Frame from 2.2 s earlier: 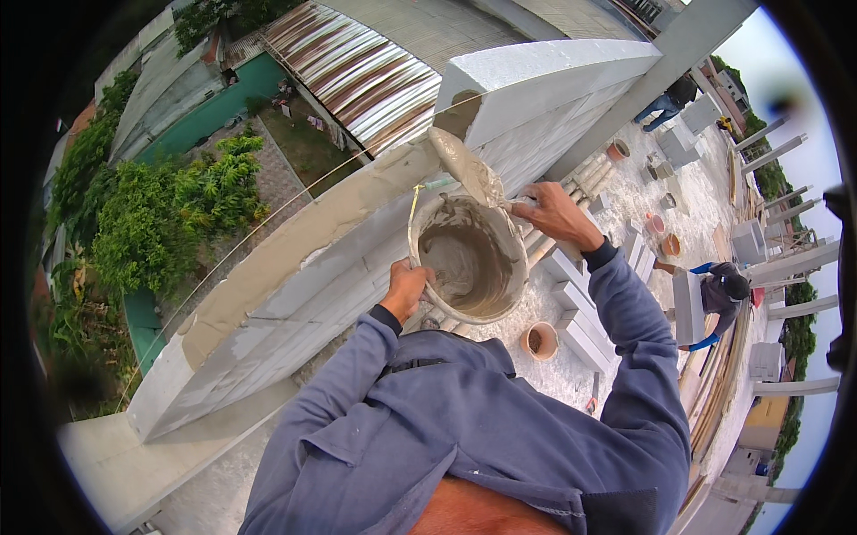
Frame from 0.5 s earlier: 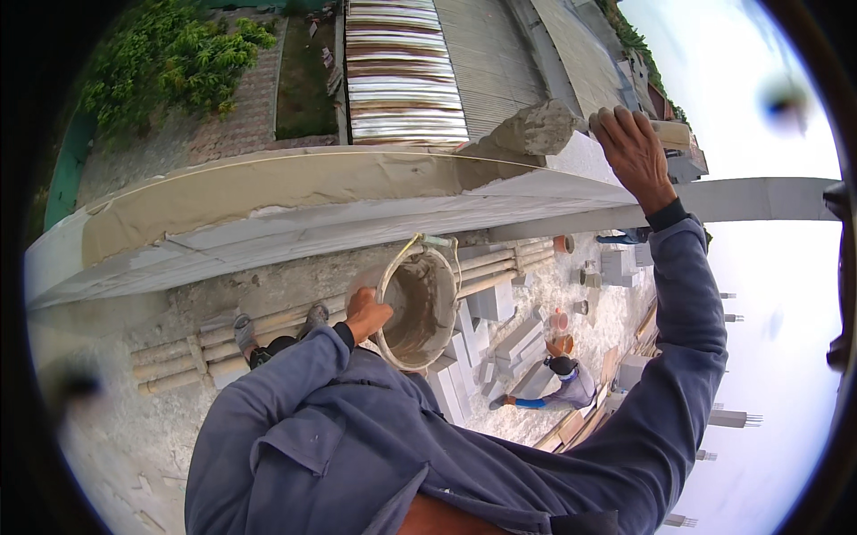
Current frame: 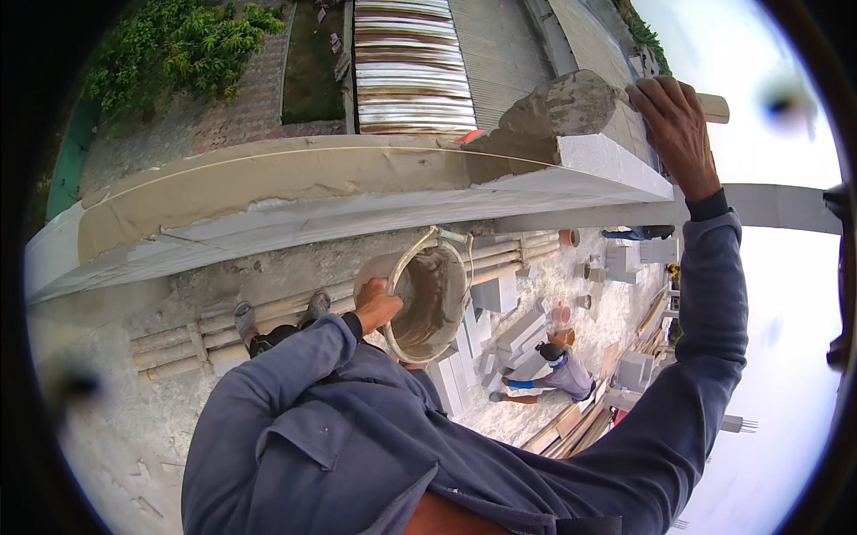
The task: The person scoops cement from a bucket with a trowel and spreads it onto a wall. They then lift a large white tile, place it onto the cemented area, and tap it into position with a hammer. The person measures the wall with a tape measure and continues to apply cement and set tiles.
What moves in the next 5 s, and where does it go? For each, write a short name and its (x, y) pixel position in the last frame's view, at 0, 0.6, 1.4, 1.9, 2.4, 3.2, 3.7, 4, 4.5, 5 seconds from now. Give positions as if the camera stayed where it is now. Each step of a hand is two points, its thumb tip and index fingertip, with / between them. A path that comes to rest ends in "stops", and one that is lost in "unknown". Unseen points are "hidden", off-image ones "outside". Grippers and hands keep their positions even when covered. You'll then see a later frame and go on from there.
mortar bucket: (422, 301) (427, 302) (435, 310) (441, 306) (430, 307) (420, 300) (375, 317) (369, 327) (359, 331) (327, 314)
wooden-handled trowel: (573, 104) (503, 107) (490, 119) (599, 125) (589, 123) (479, 172) (477, 222) (528, 217) (529, 224) (486, 209)
left hand: (395, 299)/(393, 295) (403, 306)/(401, 300) (406, 312)/(403, 308) (408, 306)/(404, 301) (396, 306)/(392, 304) (384, 294)/(385, 289) (337, 308)/(340, 304) (329, 321)/(334, 316) (321, 319)/(324, 316) (282, 312)/(287, 302)
right hand: (645, 112)/(633, 91) (557, 80)/(543, 72) (557, 96)/(550, 87) (675, 147)/(677, 136) (642, 147)/(643, 133) (495, 240)/(508, 245) (467, 288)/(471, 300) (501, 277)/(508, 291) (507, 284)/(511, 294) (471, 229)/(456, 231)

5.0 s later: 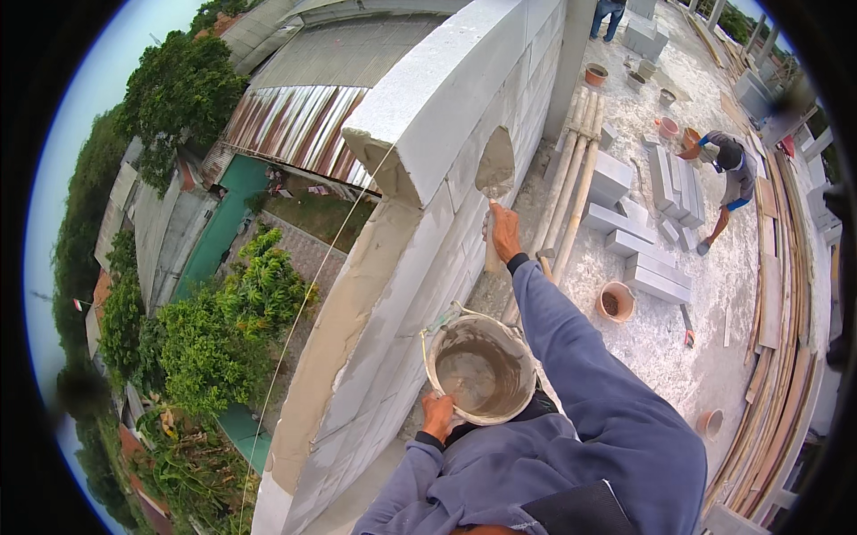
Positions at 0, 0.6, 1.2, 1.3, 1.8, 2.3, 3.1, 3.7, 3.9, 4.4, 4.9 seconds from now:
mortar bucket: (479, 369) (471, 370) (477, 367) (478, 365) (501, 328) (550, 238) (558, 219) stops
wooden-handled trowel: (495, 166) (413, 246) (464, 367) (473, 369) (565, 222) stops
left hand: (454, 397)/(452, 387) (447, 395)/(447, 386) (447, 393)/(448, 389) (449, 390)/(449, 385) (475, 350)/(474, 347) (540, 257)/(537, 254) (537, 259)/(535, 261) (456, 363)/(454, 367) (453, 350)/(451, 354) (493, 409)/(493, 413) (527, 332)/(523, 336)
right hand: (492, 203)/(487, 217) (446, 280)/(452, 292) (487, 389)/(493, 383) (491, 384)/(497, 379) (577, 310)/(580, 320) (580, 377)/(578, 384) (564, 407)/(561, 410) (586, 421)/(587, 432) (590, 378)/(594, 387) (625, 416)/(629, 410) (644, 370)/(644, 371)

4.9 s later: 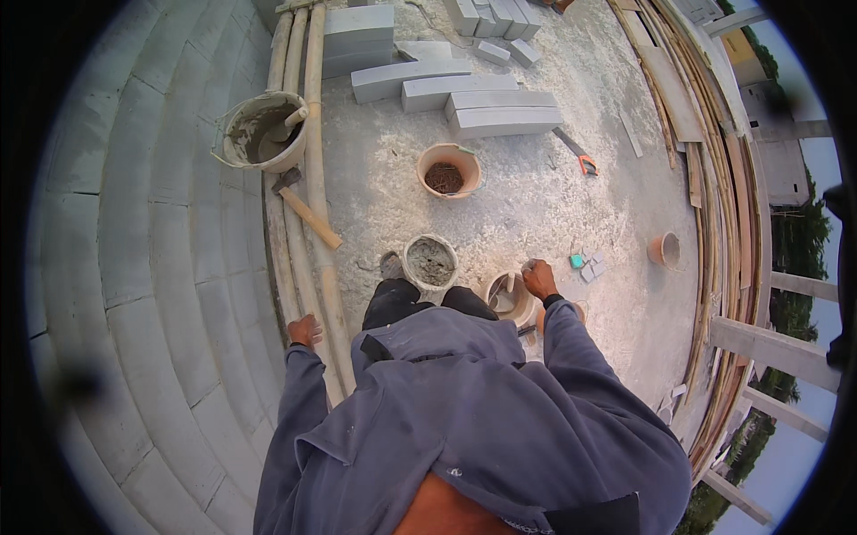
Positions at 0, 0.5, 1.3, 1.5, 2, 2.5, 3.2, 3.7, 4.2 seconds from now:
large white block: (506, 122) (506, 122) (506, 122) (508, 125) (509, 135) (537, 128) (503, 191) (465, 359) (466, 417)
left hand: (311, 314)/(312, 320) (350, 110)/(344, 118) (432, 112)/(427, 126) (437, 114)/(441, 126) (445, 128)/(451, 136) (465, 94)/(456, 118) (396, 280)/(411, 260) (483, 492)/(462, 478) (552, 519)/(503, 532)
right hand: (526, 271)/(526, 270) (563, 270)/(564, 271) (565, 108)/(565, 117) (559, 116)/(560, 125) (556, 120)/(552, 129) (617, 132)/(609, 140) (562, 92)/(549, 104) (394, 173)/(389, 198) (337, 232)/(340, 255)

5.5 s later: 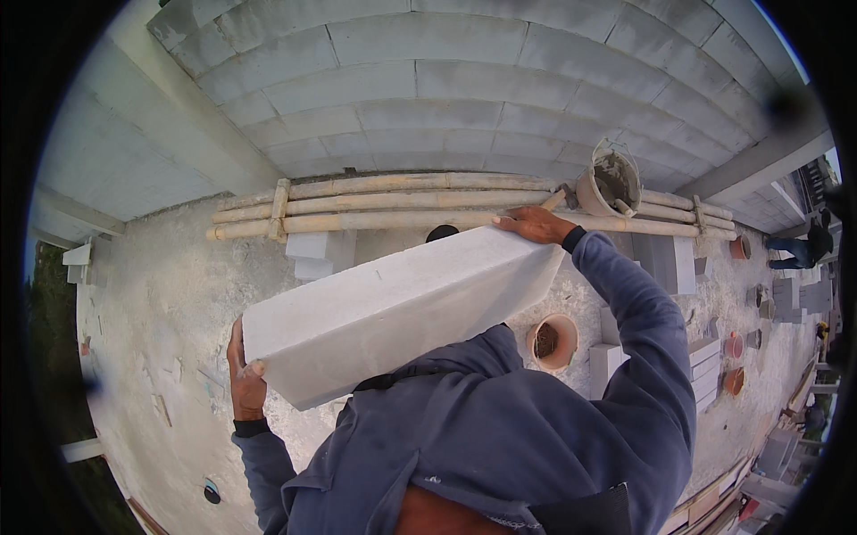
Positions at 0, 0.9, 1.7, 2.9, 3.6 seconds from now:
large white block: (399, 313) (367, 246) (285, 129) outside hidden
left hand: (254, 361)/(255, 306) (275, 310)/(278, 262) (218, 195)/(226, 135) outside unknown
right hand: (491, 226)/(501, 224) (447, 250)/(401, 214) (373, 136)/(322, 99) outside unknown

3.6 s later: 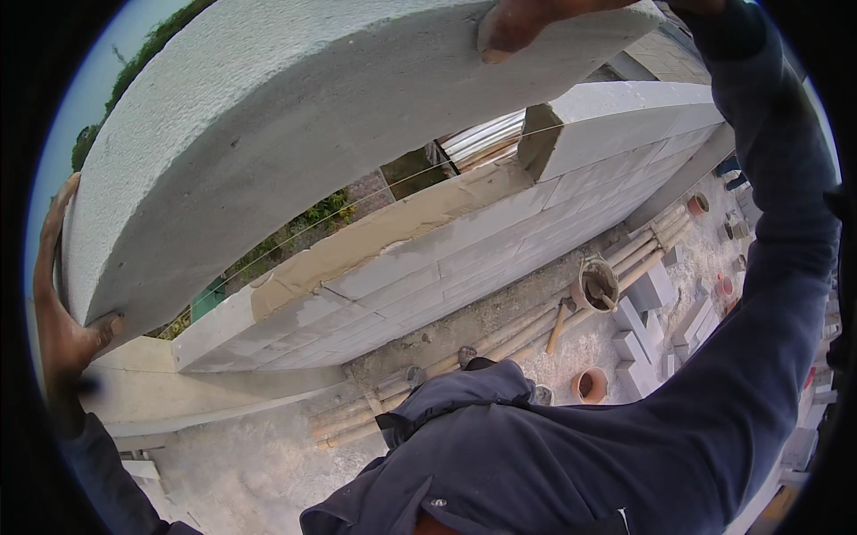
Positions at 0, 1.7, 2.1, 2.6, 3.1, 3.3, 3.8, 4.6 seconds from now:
large white block: (308, 127) (400, 196) (382, 197) (376, 208) (373, 206) (366, 202) (406, 187) (347, 207)
left hand: (122, 324)/(78, 194) (299, 271)/(285, 181) (300, 270)/(286, 187) (301, 268)/(289, 186) (301, 276)/(291, 187) (285, 287)/(273, 194) (239, 295)/(238, 227) (244, 311)/(233, 256)
right hand: (484, 55)/outside (485, 174)/(430, 127) (492, 174)/(433, 126) (504, 166)/(440, 120) (499, 175)/(438, 122) (489, 167)/(448, 107) (589, 22)/(596, 49) (489, 47)/(508, 64)

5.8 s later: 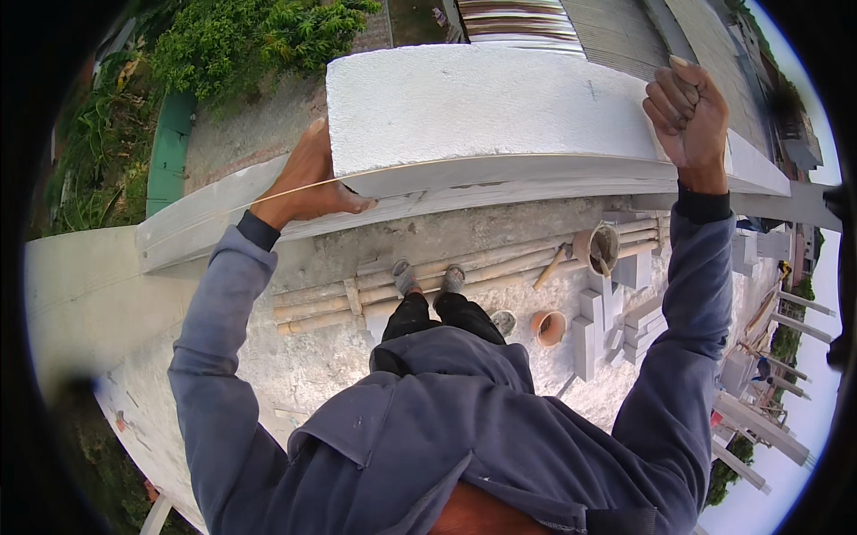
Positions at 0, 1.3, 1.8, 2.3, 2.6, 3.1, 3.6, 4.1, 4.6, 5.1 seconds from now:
large white block: (489, 118) (517, 95) (517, 95) (517, 95) (517, 95) (517, 95) (541, 95) (545, 102) (544, 118) (563, 132)
wooden-handled hammer: (550, 266) (550, 266) (554, 261) (539, 271) (536, 280) (478, 254) (294, 243) (302, 223) (329, 219) (547, 289)
left hand: (364, 210)/(362, 126) (431, 272)/(420, 258) (421, 275)/(409, 273) (450, 270)/(444, 262) (507, 269)/(500, 249) (464, 131)/outside (450, 145)/(512, 51) (444, 141)/(518, 55) (441, 150)/(512, 53) (600, 176)/(628, 87)
right hand: (681, 60)/(698, 107) (544, 269)/(543, 275) (540, 273)/(545, 277) (524, 288)/(523, 291) (529, 303)/(534, 302) (497, 292)/(505, 283) (323, 291)/(331, 269) (311, 264)/(322, 247) (335, 273)/(344, 256) (551, 340)/(562, 323)

